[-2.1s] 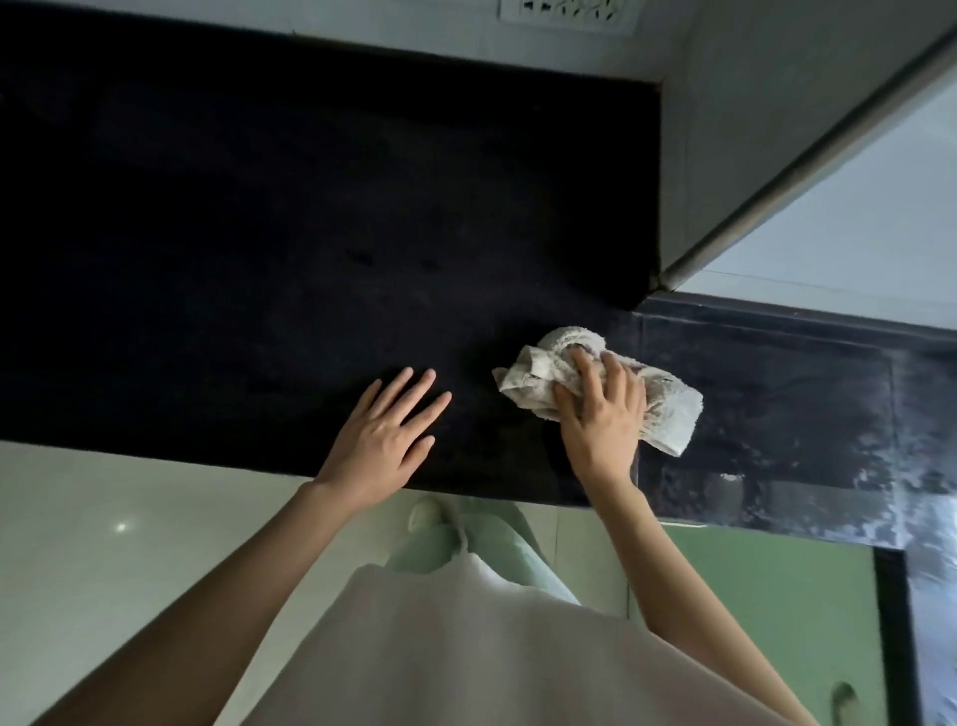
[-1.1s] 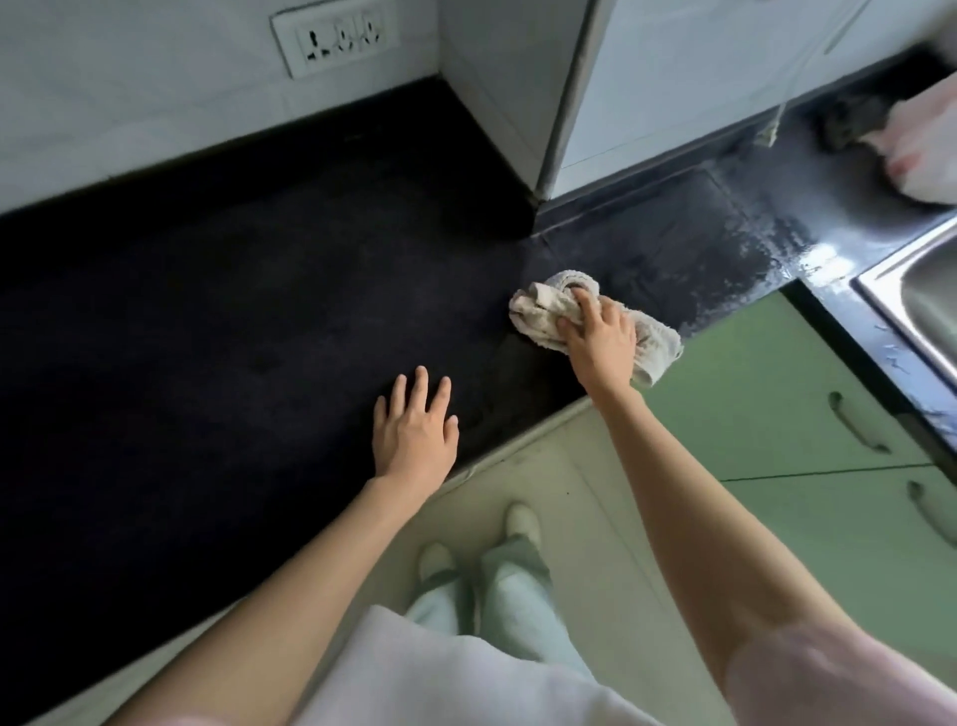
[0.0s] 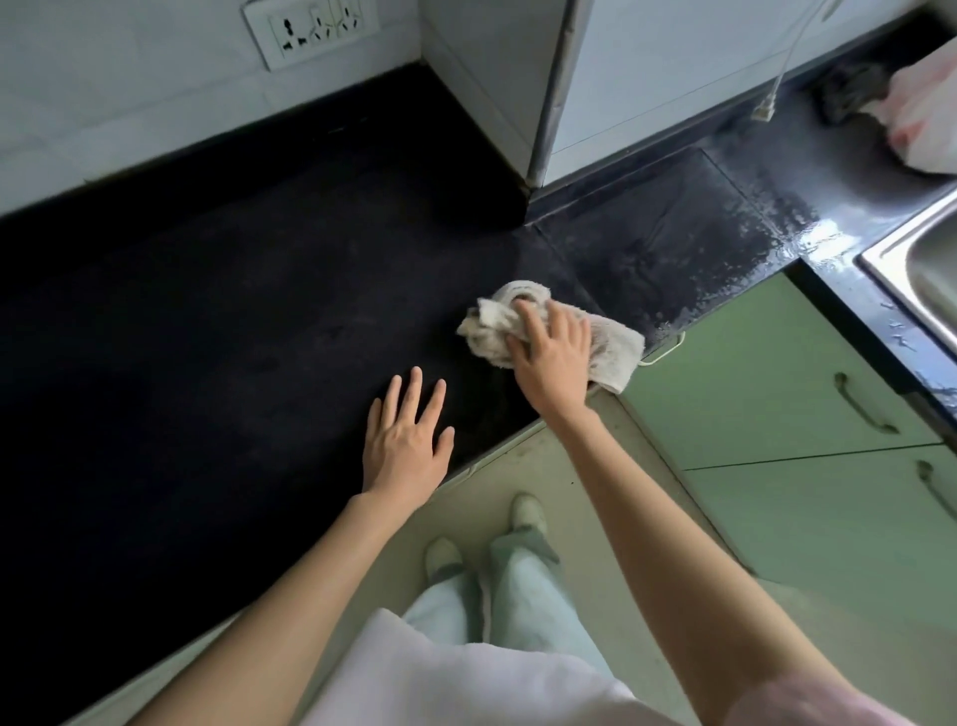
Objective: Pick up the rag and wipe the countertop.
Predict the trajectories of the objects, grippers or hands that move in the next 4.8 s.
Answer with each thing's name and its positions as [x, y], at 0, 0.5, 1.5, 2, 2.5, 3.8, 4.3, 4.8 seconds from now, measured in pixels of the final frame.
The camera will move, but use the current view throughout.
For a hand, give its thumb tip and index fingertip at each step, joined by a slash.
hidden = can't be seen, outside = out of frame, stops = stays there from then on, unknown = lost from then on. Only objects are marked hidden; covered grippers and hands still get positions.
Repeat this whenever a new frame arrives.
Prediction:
white rag: [547, 335] [499, 289] [663, 266] [689, 244] [615, 232] [760, 212] [614, 242] [730, 220]
left hand: [447, 428]/[437, 381] [447, 428]/[435, 387] [483, 404]/[468, 372] [587, 343]/[571, 303] [591, 336]/[566, 308] stops
right hand: [513, 336]/[524, 305] [473, 301]/[477, 269] [640, 258]/[651, 230] [671, 239]/[680, 210] [602, 246]/[584, 223] [738, 212]/[745, 187] [591, 261]/[586, 230] [704, 226]/[709, 197]

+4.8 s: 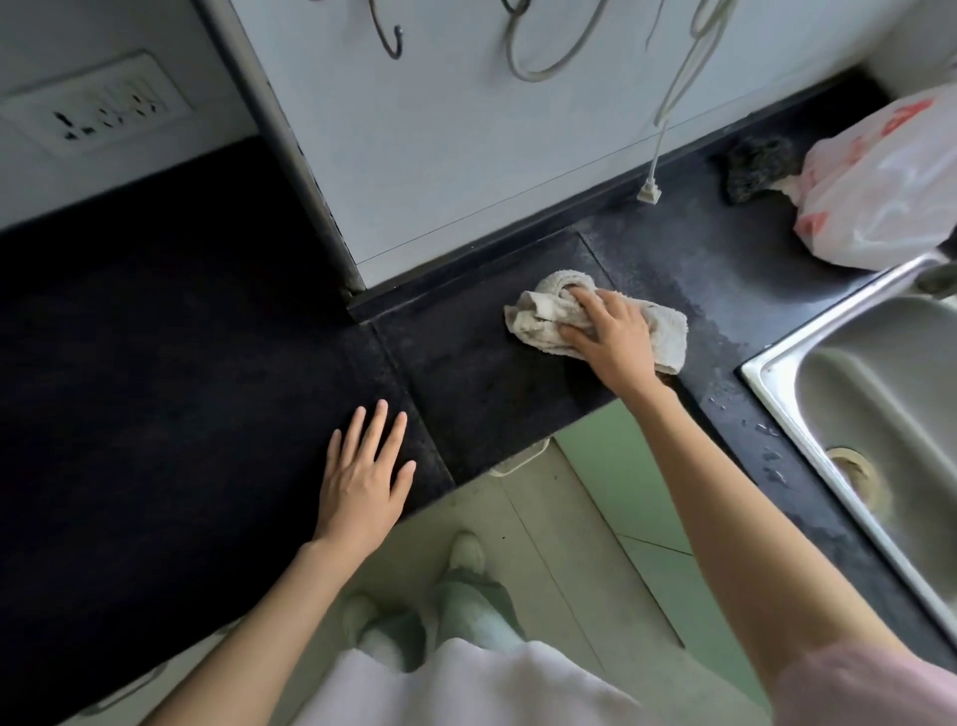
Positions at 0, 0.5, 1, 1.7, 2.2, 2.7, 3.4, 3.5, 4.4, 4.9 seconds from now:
white rag: [592, 322] [576, 368] [572, 369] [454, 406] [195, 719] outside outside outside outside outside
left hand: [408, 463]/[397, 423] [409, 463]/[397, 425] [405, 471]/[395, 424] [309, 495]/[294, 462] outside outside outside outside unknown
right hand: [562, 328]/[574, 293] [541, 386]/[552, 342] [547, 381]/[553, 346] [461, 417]/[462, 366] outside/[186, 675] outside outside outside outside outside

